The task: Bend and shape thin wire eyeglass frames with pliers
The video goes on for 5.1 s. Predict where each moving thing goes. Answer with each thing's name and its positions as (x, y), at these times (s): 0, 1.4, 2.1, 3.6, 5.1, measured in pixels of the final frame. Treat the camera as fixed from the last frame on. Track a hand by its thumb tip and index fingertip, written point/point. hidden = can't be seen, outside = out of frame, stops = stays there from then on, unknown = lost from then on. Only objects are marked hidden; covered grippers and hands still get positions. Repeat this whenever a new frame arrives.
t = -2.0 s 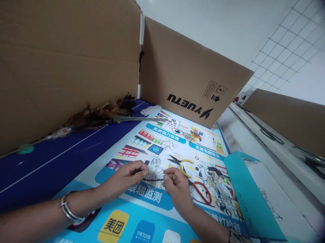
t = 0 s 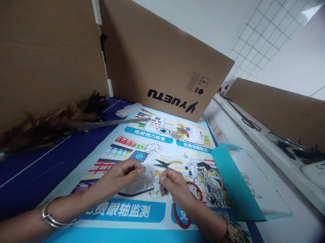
left hand: (143, 169)/(140, 175) (134, 177)/(143, 177) (133, 174)/(140, 174) (136, 179)/(142, 181) (136, 175)/(144, 177)
right hand: (161, 176)/(161, 183) (169, 173)/(166, 172) (160, 184)/(159, 175) (161, 186)/(157, 187) (159, 185)/(156, 187)

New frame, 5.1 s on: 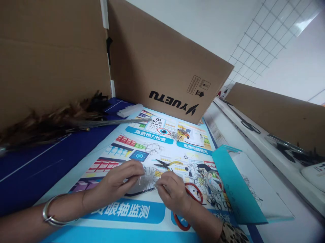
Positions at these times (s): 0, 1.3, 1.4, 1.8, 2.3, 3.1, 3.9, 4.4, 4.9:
left hand: (137, 174)/(145, 175) (137, 172)/(142, 171) (137, 172)/(141, 172) (137, 172)/(141, 172) (140, 178)/(144, 180) (141, 187)/(149, 185) (139, 193)/(145, 194) (141, 184)/(141, 190) (140, 182)/(148, 183)
right hand: (160, 184)/(156, 186) (163, 180)/(164, 173) (164, 179)/(167, 171) (163, 181)/(165, 174) (162, 183)/(164, 174) (153, 189)/(154, 179) (150, 196)/(152, 179) (152, 194)/(155, 177) (155, 192)/(157, 175)

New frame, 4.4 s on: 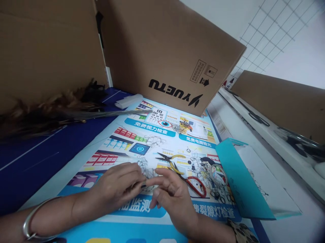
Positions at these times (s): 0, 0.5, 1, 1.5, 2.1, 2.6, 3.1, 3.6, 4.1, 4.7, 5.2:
left hand: (141, 180)/(142, 185) (140, 178)/(149, 179) (142, 181)/(147, 179) (138, 188)/(149, 188) (138, 191)/(139, 198) (139, 182)/(138, 190) (141, 191)/(146, 191) (144, 188)/(150, 187) (144, 189)/(150, 187) (140, 183)/(151, 181) (140, 186)/(143, 190)
right hand: (153, 192)/(156, 173) (156, 189)/(158, 171) (153, 191)/(154, 174) (153, 190)/(155, 176) (150, 193)/(153, 180) (150, 195)/(155, 176) (150, 194)/(151, 180) (152, 188)/(153, 179) (151, 190)/(152, 180) (151, 191)/(152, 178) (148, 188)/(151, 173)

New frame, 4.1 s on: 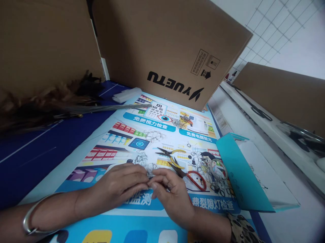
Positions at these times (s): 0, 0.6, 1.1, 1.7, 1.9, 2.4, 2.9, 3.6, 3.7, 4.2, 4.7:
wire comb-like frame with black strip: (150, 177) (149, 175) (146, 175) (145, 173) (145, 174) (144, 176) (142, 177) (144, 177) stops
left hand: (144, 183)/(150, 182) (140, 178)/(151, 176) (140, 181)/(143, 184) (141, 175)/(139, 184) (140, 173)/(140, 182) (140, 171)/(137, 181) (142, 173)/(137, 180) (138, 186)/(124, 198) (138, 190)/(126, 201) (140, 177)/(147, 179) (139, 184)/(143, 187)
right hand: (151, 185)/(152, 174) (151, 185)/(152, 172) (148, 183)/(151, 168) (147, 184)/(151, 168) (148, 184)/(152, 168) (149, 184)/(152, 168) (151, 184)/(154, 167) (153, 184)/(155, 168) (153, 184)/(155, 168) (153, 187)/(153, 170) (151, 189)/(150, 173)

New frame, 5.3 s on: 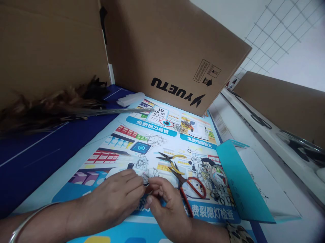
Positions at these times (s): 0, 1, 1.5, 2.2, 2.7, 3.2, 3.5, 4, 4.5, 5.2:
left hand: (141, 192)/(138, 201) (141, 182)/(138, 191) (141, 200)/(133, 212) (142, 186)/(131, 200) (144, 169)/(142, 172) (145, 171)/(138, 181) (144, 169)/(137, 180) (142, 168)/(138, 179) (144, 169)/(138, 181) (142, 175)/(146, 172)
right hand: (150, 199)/(146, 182) (150, 199)/(152, 180) (169, 170)/(165, 165) (159, 184)/(151, 182) (165, 177)/(157, 177) (163, 181)/(157, 176) (164, 177)/(162, 173) (165, 176)/(163, 172) (163, 180)/(156, 180) (166, 179)/(160, 181)

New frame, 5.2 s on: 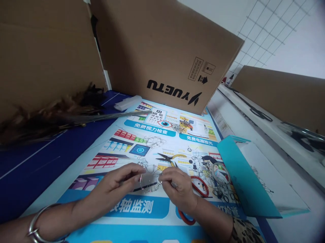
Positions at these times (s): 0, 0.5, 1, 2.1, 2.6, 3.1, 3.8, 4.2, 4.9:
wire comb-like frame with black strip: (148, 181) (149, 181) (149, 184) (148, 186) (146, 183) (147, 195) (148, 203) (144, 200) (142, 197)
left hand: (140, 176)/(144, 173) (139, 184)/(146, 182) (133, 188)/(149, 185) (132, 189)/(143, 188) (129, 189)/(138, 185) (130, 203)/(144, 205) (134, 213)/(148, 211) (131, 210)/(146, 204) (137, 190)/(143, 190)
right hand: (164, 179)/(158, 181) (164, 178)/(159, 181) (163, 180)/(158, 184) (163, 179)/(157, 182) (164, 176)/(160, 174) (159, 176)/(153, 178) (154, 190)/(150, 188) (154, 191)/(151, 190) (153, 189)/(153, 189)

